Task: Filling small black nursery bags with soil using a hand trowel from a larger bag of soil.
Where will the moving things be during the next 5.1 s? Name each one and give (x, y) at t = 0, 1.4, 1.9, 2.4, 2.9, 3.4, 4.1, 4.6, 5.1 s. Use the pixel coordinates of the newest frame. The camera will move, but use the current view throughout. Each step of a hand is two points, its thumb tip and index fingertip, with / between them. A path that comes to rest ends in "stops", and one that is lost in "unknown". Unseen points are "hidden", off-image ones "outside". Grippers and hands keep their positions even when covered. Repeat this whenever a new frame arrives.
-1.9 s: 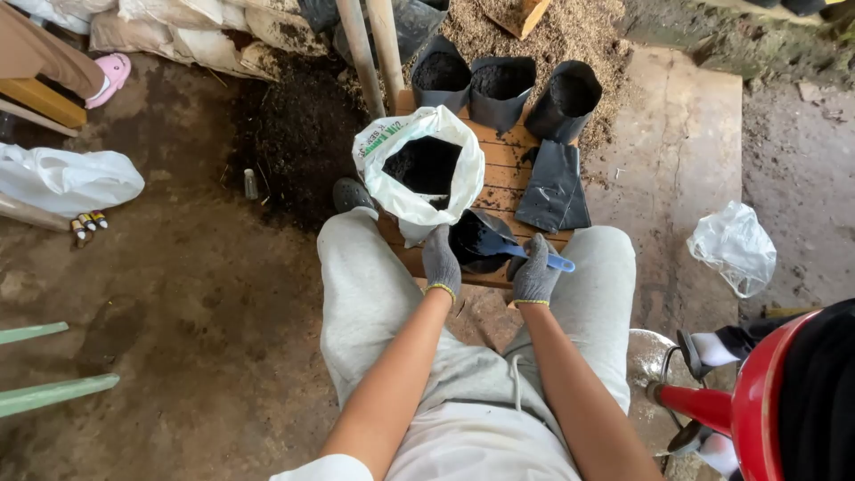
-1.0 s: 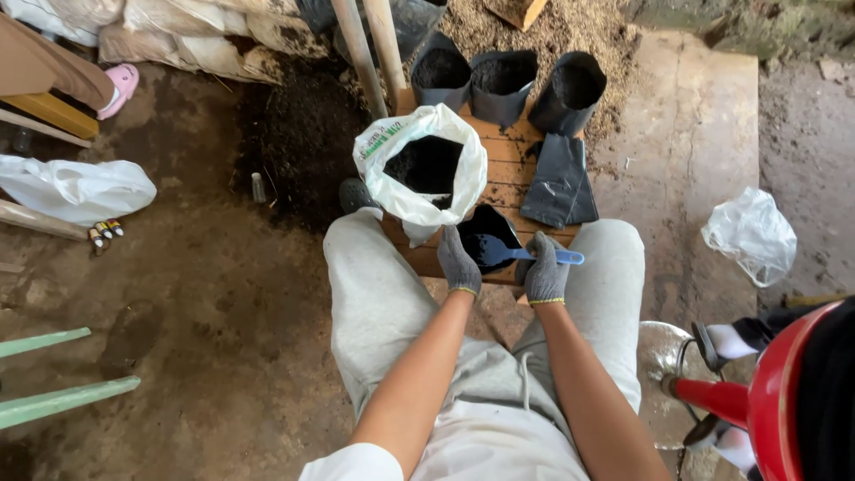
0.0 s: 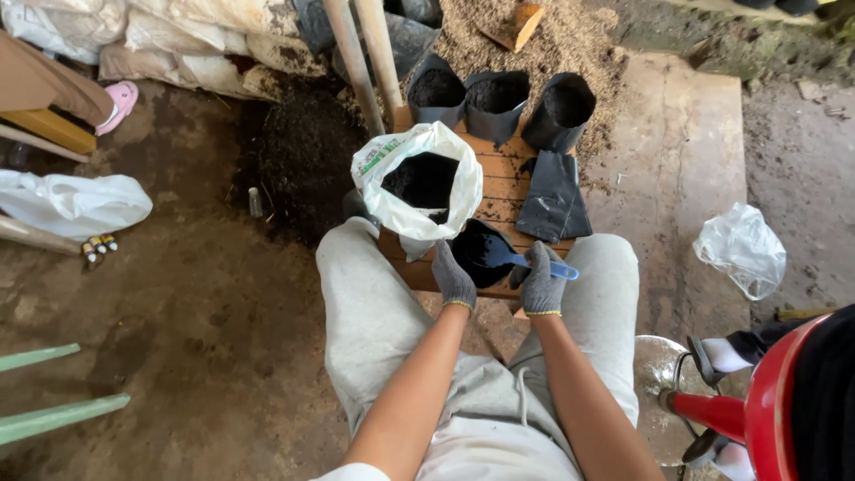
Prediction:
blue plastic hand trowel: (520, 261) (445, 147) (456, 163) (449, 153) (432, 143) (473, 161) (434, 152) (436, 142) (449, 166)
left hand: (438, 236)/(441, 234) (397, 219)/(388, 199) (412, 203)/(387, 213) (426, 186)/(369, 179) (426, 187)/(370, 183) (424, 194)/(368, 185) stops
right hand: (531, 243)/(524, 261) (435, 140)/(442, 161) (452, 139)/(450, 173) (439, 129)/(437, 158) (417, 142)/(447, 161) (459, 142)/(465, 162) (413, 138)/(418, 159) (417, 126)/(431, 143) (443, 147)/(438, 159)

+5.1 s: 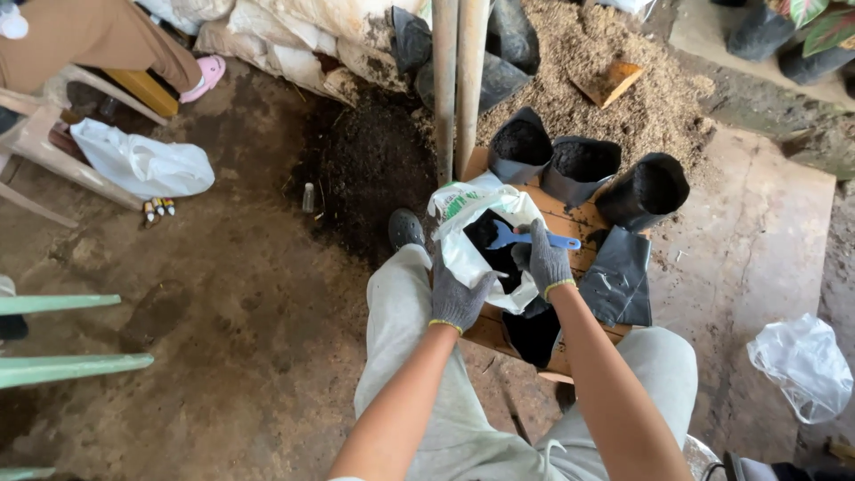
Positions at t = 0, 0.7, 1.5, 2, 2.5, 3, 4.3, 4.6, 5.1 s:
blue plastic hand trowel: (525, 238) (566, 253) (612, 372) (602, 379) (597, 374) (623, 356) (595, 349) (593, 354) (602, 347)
black nursery bag: (532, 333) (532, 333) (548, 331) (555, 345) (564, 332) (565, 329) stops
left hand: (499, 270)/(440, 238) (488, 267)/(442, 248) (534, 342)/(519, 352) (544, 351)/(513, 361) (551, 338)/(542, 327) (535, 334)/(519, 344) (522, 314)/(522, 307) stops
right hand: (525, 219)/(513, 227) (583, 236)/(562, 244) (639, 366)/(610, 363) (605, 368)/(586, 370) (593, 367)/(582, 351) (624, 352)/(609, 348) (601, 342)/(591, 348) (592, 344)/(587, 345) (612, 334)/(602, 336)

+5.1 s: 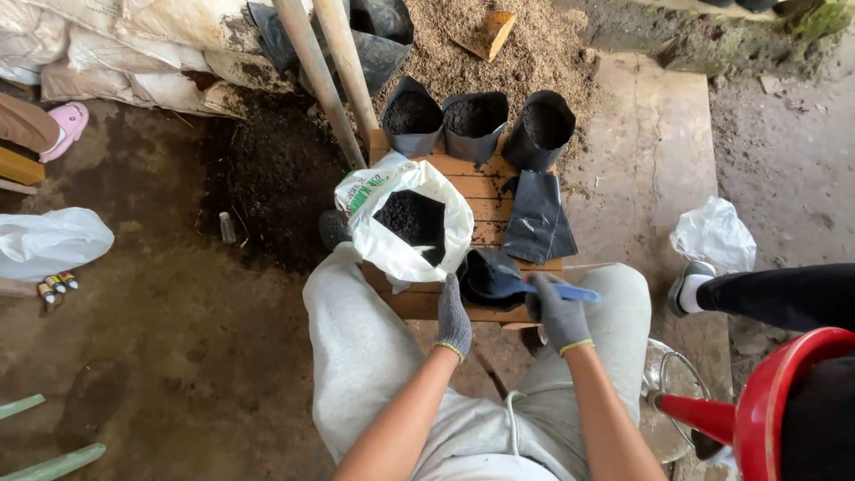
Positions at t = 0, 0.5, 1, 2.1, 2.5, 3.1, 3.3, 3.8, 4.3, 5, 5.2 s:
blue plastic hand trowel: (530, 287) (535, 298) (542, 288) (455, 227) (448, 229) (472, 220) (501, 237) (531, 310) (532, 315) (542, 305) (528, 307)
left hand: (453, 284)/(453, 274) (444, 280)/(446, 273) (450, 273)/(451, 267) (406, 263)/(391, 270) (417, 262)/(392, 264) (410, 273)/(382, 266) (425, 280)/(399, 263) (460, 278)/(453, 262) (482, 292)/(466, 252) (477, 295)/(452, 249) (479, 295)/(451, 249)
right hand: (536, 273)/(529, 278) (531, 284)/(530, 288) (539, 281)/(537, 286) (448, 225)/(444, 218) (435, 214)/(433, 234) (478, 201)/(467, 211) (521, 220)/(495, 223) (524, 301)/(520, 288) (520, 315)/(517, 297) (540, 291)/(528, 295) (528, 294)/(516, 299)

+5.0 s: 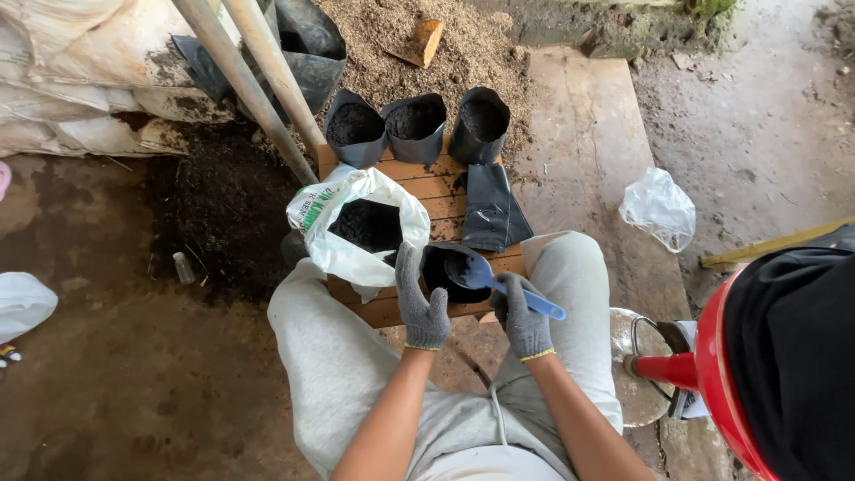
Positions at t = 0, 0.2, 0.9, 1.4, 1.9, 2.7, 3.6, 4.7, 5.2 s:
blue plastic hand trowel: (504, 287) (491, 291) (489, 288) (430, 230) (385, 206) (434, 211) (486, 279) (495, 284) (491, 289)
left hand: (439, 287)/(409, 247) (441, 287)/(407, 247) (431, 295)/(392, 248) (366, 283)/(327, 253) (337, 267)/(301, 247) (380, 271)/(345, 242) (425, 286)/(400, 244) (443, 284)/(422, 242) (427, 276)/(414, 244)
right hand: (500, 274)/(490, 280) (489, 278)/(479, 286) (486, 275)/(482, 284) (422, 227)/(417, 222) (371, 197)/(372, 207) (436, 191)/(430, 205) (477, 283)/(473, 267) (490, 281)/(483, 276) (486, 277)/(480, 285)

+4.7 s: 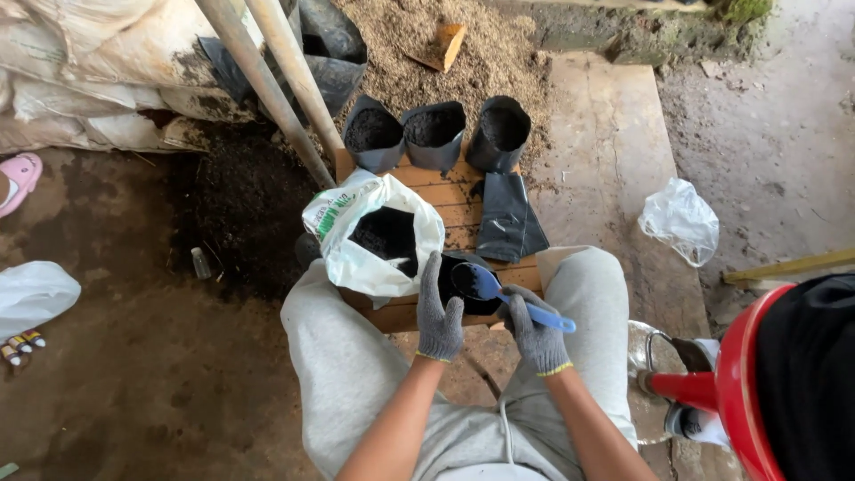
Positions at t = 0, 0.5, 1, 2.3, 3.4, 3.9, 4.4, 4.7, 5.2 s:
blue plastic hand trowel: (510, 301) (506, 305) (507, 301) (504, 299) (431, 231) (406, 229) (408, 237) (429, 234) (493, 249)
left hand: (457, 300)/(438, 255) (442, 290)/(430, 257) (441, 291)/(431, 259) (456, 298)/(431, 252) (356, 285)/(335, 258) (355, 290)/(321, 257) (370, 274)/(344, 242) (380, 273)/(357, 238) (407, 265)/(398, 231)
right hand: (506, 298)/(498, 292) (501, 293)/(495, 300) (507, 290)/(498, 295) (502, 289)/(497, 290) (429, 227)/(429, 226) (404, 213)/(404, 229) (412, 219)/(412, 234) (437, 214)/(439, 229) (519, 241)/(508, 239)

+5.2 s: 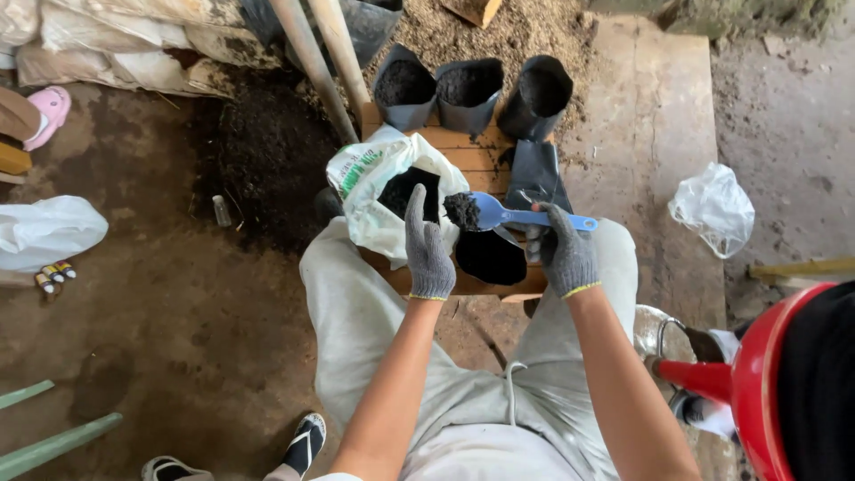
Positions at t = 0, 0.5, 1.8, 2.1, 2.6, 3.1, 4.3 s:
blue plastic hand trowel: (517, 216) (533, 278) (534, 264) (534, 266) (538, 254) (437, 208) (453, 169)
left hand: (428, 224)/(421, 188) (480, 257)/(475, 213) (457, 249)/(455, 207) (473, 242)/(451, 216) (415, 232)/(422, 222) (385, 226)/(382, 208) (405, 198)/(405, 180)
right hand: (545, 211)/(533, 208) (530, 276)/(527, 268) (548, 256)/(542, 257) (549, 257)/(545, 258) (559, 248)/(552, 249) (429, 198)/(437, 212) (445, 155)/(454, 174)

